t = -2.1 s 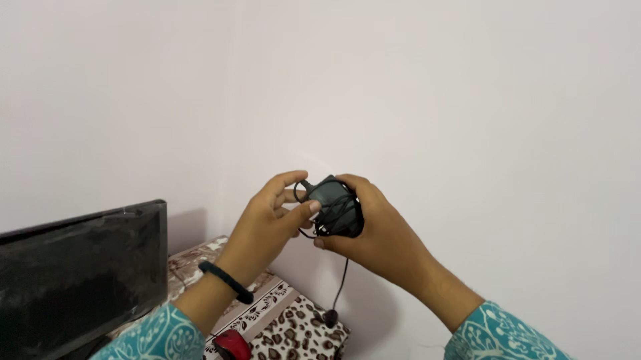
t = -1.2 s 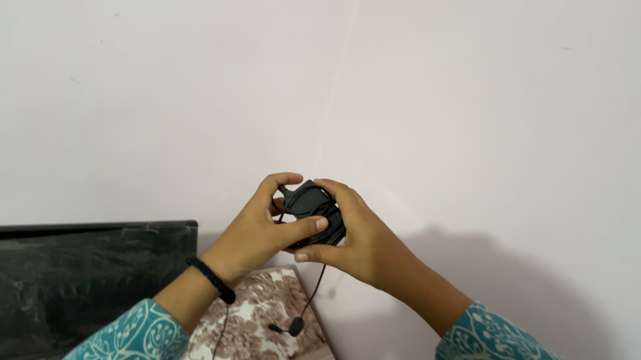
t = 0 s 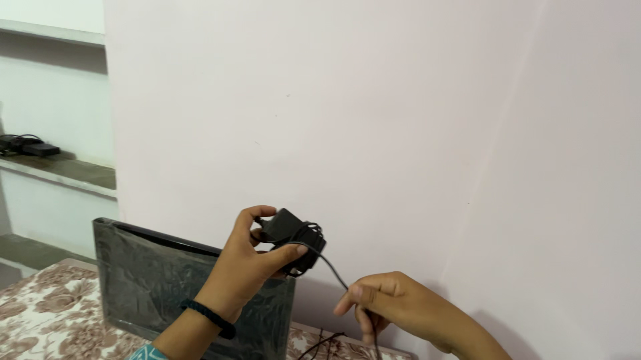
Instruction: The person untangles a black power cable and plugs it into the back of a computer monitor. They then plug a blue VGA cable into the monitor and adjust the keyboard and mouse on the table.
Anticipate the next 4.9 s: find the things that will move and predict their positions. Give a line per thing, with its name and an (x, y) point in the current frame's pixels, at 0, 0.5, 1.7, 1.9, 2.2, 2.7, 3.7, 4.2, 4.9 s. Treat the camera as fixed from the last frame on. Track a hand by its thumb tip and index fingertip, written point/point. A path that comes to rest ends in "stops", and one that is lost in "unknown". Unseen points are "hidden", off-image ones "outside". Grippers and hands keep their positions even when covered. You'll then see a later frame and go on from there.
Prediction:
black power adapter with cable: (293, 241) (324, 262) (324, 286) (306, 307) (286, 323) (260, 330) (232, 266) (270, 313) (246, 280)
left hand: (302, 241)/(275, 210) (330, 276)/(310, 220) (266, 319)/(277, 293) (280, 344)/(293, 251) outside/(308, 279) outside/(281, 288) (233, 279)/(230, 258) (278, 352)/(282, 284) (269, 297)/(247, 265)
right hand: (351, 280)/(344, 316) (338, 251)/(328, 263) (347, 263)/(321, 287) (321, 280)/(303, 305) (303, 277)/(283, 312) (299, 286)/(301, 309) (327, 344)/(325, 347) (308, 275)/(286, 288) (324, 267)/(310, 279)

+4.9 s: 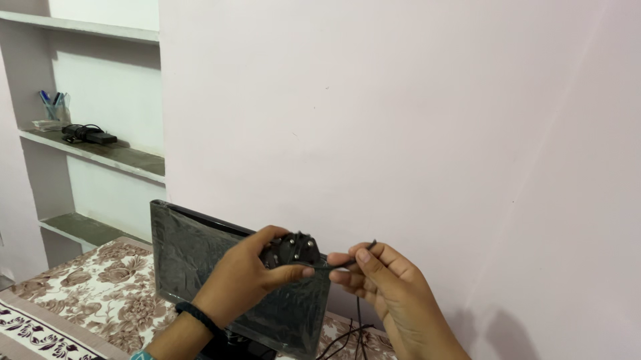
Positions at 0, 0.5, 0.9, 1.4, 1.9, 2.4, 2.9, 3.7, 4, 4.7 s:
black power adapter with cable: (290, 253) (278, 241) (292, 248) (352, 295) (352, 289) (384, 266) (394, 266) (339, 281) (331, 305) (286, 261)
left hand: (311, 269)/(289, 242) (268, 222)/(276, 243) (295, 247)/(293, 243) (337, 285)/(331, 249) (322, 266)/(330, 263) (326, 288)/(339, 277) (280, 295)/(282, 295) (354, 313)/(357, 252) (344, 338)/(352, 266) (312, 274)/(298, 244)
right hand: (362, 244)/(349, 255) (390, 260)/(380, 276) (362, 305)/(363, 318) (351, 270)/(345, 267) (353, 271)/(355, 269) (403, 241)/(383, 259) (424, 238)/(394, 260) (381, 254)/(355, 292) (379, 261)/(372, 281) (381, 267)/(375, 279)

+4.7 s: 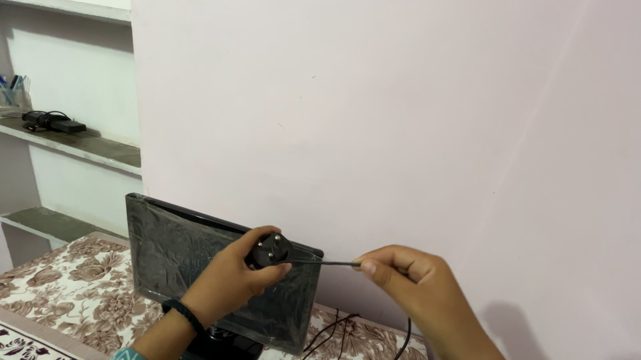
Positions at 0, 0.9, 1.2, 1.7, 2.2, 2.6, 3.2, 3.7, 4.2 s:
black power adapter with cable: (267, 252) (230, 241) (255, 239) (290, 260) (256, 245) (242, 240) (260, 239) (291, 246) (317, 254)
left hand: (294, 265)/(280, 234) (240, 218)/(239, 225) (279, 241)/(273, 218) (309, 287)/(309, 240) (283, 247)/(271, 230) (260, 217)/(255, 223) (282, 228)/(273, 215) (315, 254)/(307, 227) (320, 245)/(326, 234)
right hand: (365, 256)/(359, 269) (400, 284)/(397, 292) (347, 302)/(344, 281) (327, 246)/(317, 263) (357, 250)/(350, 260) (364, 268)/(362, 286) (338, 306)/(332, 313) (333, 267)/(316, 269) (324, 236)/(316, 263)

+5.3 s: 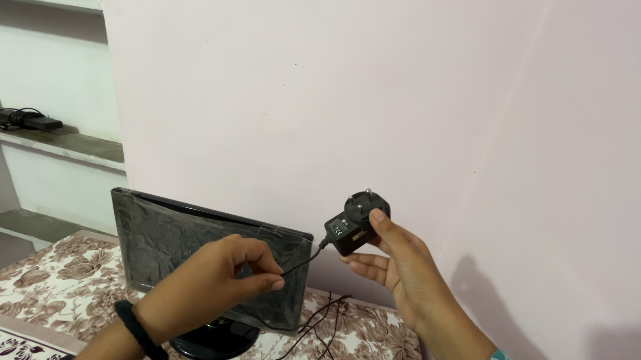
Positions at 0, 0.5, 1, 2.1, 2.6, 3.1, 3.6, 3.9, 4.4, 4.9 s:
black power adapter with cable: (357, 222) (348, 231) (301, 236) (382, 202) (362, 253) (373, 270) (376, 276) (379, 280) (382, 277) (380, 274)
left hand: (281, 283)/(273, 282) (291, 300)/(288, 279) (318, 255)/(300, 215) (311, 325)/(315, 320) (279, 282)/(276, 281) (318, 294)/(315, 296) (336, 289)/(336, 293) (347, 289)/(346, 289) (354, 293)/(354, 288) (359, 298)/(358, 288)
right hand: (377, 211)/(357, 232) (352, 222)/(360, 232) (318, 244)/(321, 234) (401, 214)/(374, 237) (381, 261)/(361, 279) (385, 278)/(376, 289) (383, 288)/(378, 293) (381, 292)/(375, 295) (381, 289)/(375, 290) (367, 278)/(358, 277)

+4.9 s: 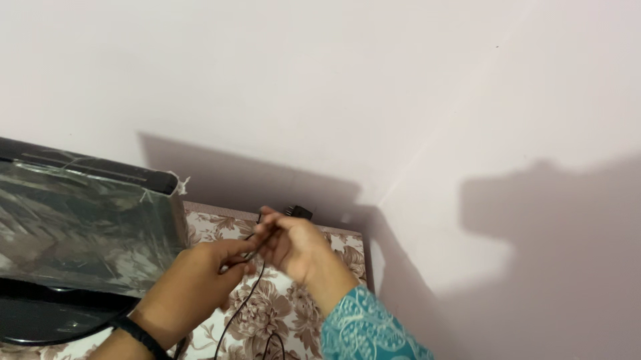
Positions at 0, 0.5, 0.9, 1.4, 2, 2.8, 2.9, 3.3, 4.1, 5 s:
black power adapter with cable: (297, 214) (237, 256) (254, 257) (244, 250) (250, 259) (223, 259) (218, 257) (221, 263) (205, 271) (219, 265)
left hand: (254, 267)/(258, 244) (229, 280)/(236, 264) (209, 299)/(224, 275) (190, 309)/(208, 280) (186, 318)/(211, 290) (170, 310)/(190, 283) (168, 309)/(191, 282) (151, 321)/(179, 286) (155, 323)/(176, 327) (149, 327)/(177, 306)
right hand: (279, 216)/(265, 217) (256, 227)/(243, 236) (286, 215)/(273, 219) (282, 204)/(267, 209) (286, 206)/(273, 208) (270, 214)/(254, 217) (253, 217)/(235, 224) (266, 210)/(250, 216) (238, 218)/(220, 227) (263, 212)/(248, 216)

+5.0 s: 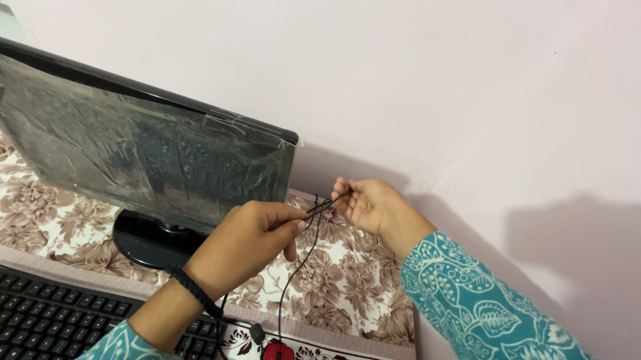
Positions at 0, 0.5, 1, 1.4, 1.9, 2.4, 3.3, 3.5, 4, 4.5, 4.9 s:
black power adapter with cable: (324, 206) (321, 205) (315, 206) (322, 202) (327, 194) (334, 191) (331, 182) (326, 186) (334, 185) (335, 179) (344, 182)
left hand: (300, 224)/(309, 221) (303, 223)/(309, 216) (303, 221)/(311, 222) (306, 219)/(314, 220) (304, 218)/(309, 221) (316, 207)/(318, 216) (313, 205)/(316, 208) (311, 207)/(318, 209) (307, 208)/(312, 201) (314, 206)/(318, 206) (313, 204)/(322, 211)
right hand: (348, 178)/(338, 179) (339, 177)/(328, 181) (327, 185)/(315, 193) (334, 173)/(323, 179) (356, 162)/(345, 166) (363, 163)/(350, 170) (357, 150)/(350, 156) (350, 160)/(338, 169) (368, 155)/(358, 156) (363, 147)/(351, 147) (378, 149)/(361, 151)

